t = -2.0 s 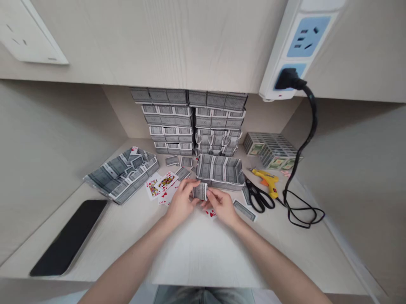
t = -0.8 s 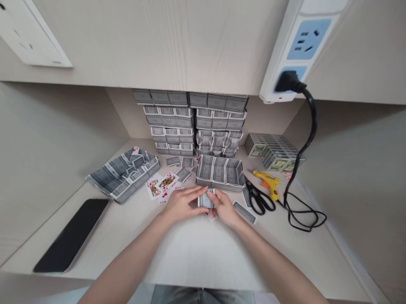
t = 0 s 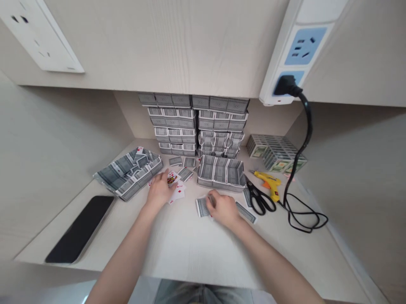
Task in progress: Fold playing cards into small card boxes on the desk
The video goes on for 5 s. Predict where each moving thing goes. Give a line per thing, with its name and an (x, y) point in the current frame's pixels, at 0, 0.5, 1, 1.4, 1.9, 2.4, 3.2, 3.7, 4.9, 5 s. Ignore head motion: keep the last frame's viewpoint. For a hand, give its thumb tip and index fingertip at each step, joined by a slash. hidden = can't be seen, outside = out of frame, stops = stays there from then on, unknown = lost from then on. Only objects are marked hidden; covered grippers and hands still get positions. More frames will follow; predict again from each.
queen of hearts playing card: (171, 178) (180, 176) (204, 194) (203, 196) (204, 192) (210, 192) (209, 189) (207, 191) stops
jack of diamonds playing card: hidden hidden hidden hidden (191, 179) (203, 185) (204, 189) (205, 190) stops
left hand: (176, 183)/(170, 169) (184, 183)/(174, 165) (183, 184)/(181, 176) (175, 186)/(179, 177) (194, 191)/(194, 175) (206, 200)/(209, 182) (199, 189)/(201, 190) (200, 190)/(201, 192) stops
right hand: (208, 199)/(209, 197) (210, 195)/(209, 201) (210, 192)/(211, 198) (207, 194)/(208, 198) (208, 192)/(208, 196) (207, 193)/(208, 192) (210, 191)/(210, 193) (209, 190)/(209, 194) (207, 194)/(208, 195) (207, 194)/(208, 196)

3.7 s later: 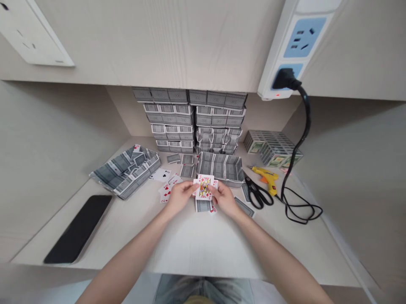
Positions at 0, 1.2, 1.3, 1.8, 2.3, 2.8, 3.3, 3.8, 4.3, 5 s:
queen of hearts playing card: (207, 187) (206, 189) (206, 189) (207, 191) (206, 192) (207, 194) (207, 194) (206, 196) (205, 198) (211, 190)
jack of diamonds playing card: (204, 187) (205, 189) (206, 189) (206, 191) (205, 192) (205, 195) (205, 194) (205, 197) (203, 198) (209, 189)
left hand: (200, 187)/(200, 188) (199, 188)/(202, 188) (199, 188)/(203, 189) (200, 191)/(203, 193) (203, 192)/(203, 193) (203, 191)/(199, 198) (202, 189)/(197, 199) (203, 191)/(199, 198) (200, 189)/(194, 201) (205, 192)/(198, 204)
right hand: (208, 186)/(209, 190) (206, 190)/(207, 191) (206, 190)/(208, 192) (207, 192)/(209, 194) (206, 194)/(208, 197) (205, 195)/(209, 197) (205, 194)/(209, 196) (205, 198)/(207, 198) (203, 201)/(205, 202) (210, 190)/(213, 195)

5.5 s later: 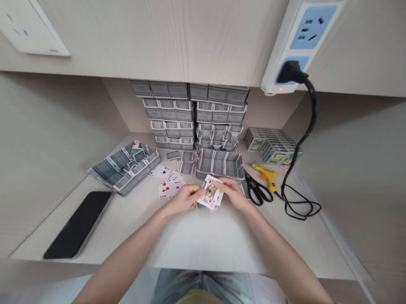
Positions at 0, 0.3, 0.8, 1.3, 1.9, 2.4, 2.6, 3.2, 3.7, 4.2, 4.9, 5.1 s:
queen of hearts playing card: (213, 193) (218, 206) (216, 205) (216, 206) (216, 207) (210, 204) (209, 204) (199, 193) (204, 189) stops
jack of diamonds playing card: (210, 192) (213, 206) (212, 203) (210, 202) (211, 203) (206, 197) (206, 196) (201, 190) (205, 187) stops
left hand: (206, 191)/(198, 203) (213, 201)/(204, 211) (210, 198)/(204, 208) (208, 197)/(197, 207) (206, 195)/(195, 206) (202, 187)/(197, 197) (202, 185)/(197, 195) (202, 173)/(201, 180) (204, 184)/(203, 190) (205, 182)/(202, 192) (205, 184)/(204, 189) (205, 185)/(203, 189)
right hand: (213, 185)/(212, 191) (207, 194)/(214, 197) (208, 188)/(214, 193) (205, 188)/(211, 194) (209, 184)/(213, 192) (209, 181)/(212, 189) (209, 181)/(211, 188) (209, 182)/(210, 190) (212, 184)/(212, 189) stops

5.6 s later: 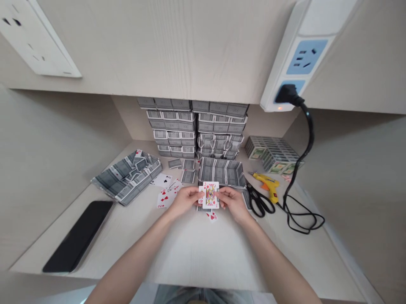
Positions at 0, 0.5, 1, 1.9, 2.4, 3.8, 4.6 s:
right hand: (216, 194)/(218, 196) (214, 197)/(216, 200) (214, 195)/(216, 202) (210, 201)/(212, 211) (207, 206)/(203, 211) (208, 204)/(208, 216) (206, 204)/(206, 216)

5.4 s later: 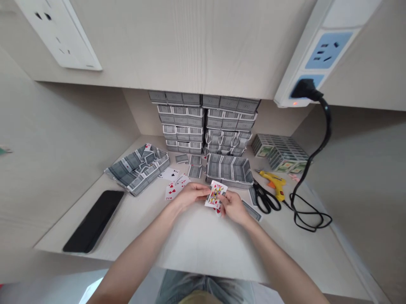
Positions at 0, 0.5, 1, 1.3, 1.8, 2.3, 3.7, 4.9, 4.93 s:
left hand: (212, 192)/(212, 192) (211, 191)/(210, 195) (211, 188)/(208, 201) (211, 188)/(207, 203) (208, 187)/(208, 197) (209, 187)/(210, 177) (210, 188)/(207, 174) (208, 186)/(211, 183) (207, 186)/(211, 183)
right hand: (216, 196)/(219, 204) (216, 196)/(216, 203) (215, 195)/(216, 204) (215, 193)/(215, 203) (219, 190)/(215, 189) (220, 189)/(218, 184) (220, 189)/(215, 182) stops

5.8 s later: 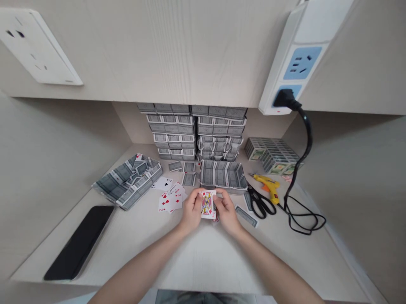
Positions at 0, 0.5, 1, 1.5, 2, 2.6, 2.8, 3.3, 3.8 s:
jack of diamonds playing card: (207, 204) (207, 207) (207, 210) (205, 207) (204, 214) (208, 211) (207, 211) (206, 211) (206, 214)
left hand: (201, 195)/(205, 194) (202, 196)/(206, 195) (201, 198)/(206, 199) (199, 197)/(204, 197) (201, 200)/(204, 204) (208, 200)/(206, 208) (206, 197)/(206, 207) (205, 194)/(204, 208) (207, 199)/(204, 213)
right hand: (214, 196)/(213, 193) (213, 198)/(214, 197) (213, 200)/(216, 201) (217, 193)/(208, 202) (211, 199)/(210, 211) (211, 200)/(214, 212) (211, 200)/(209, 208) (211, 200)/(206, 204) (209, 203)/(208, 208)

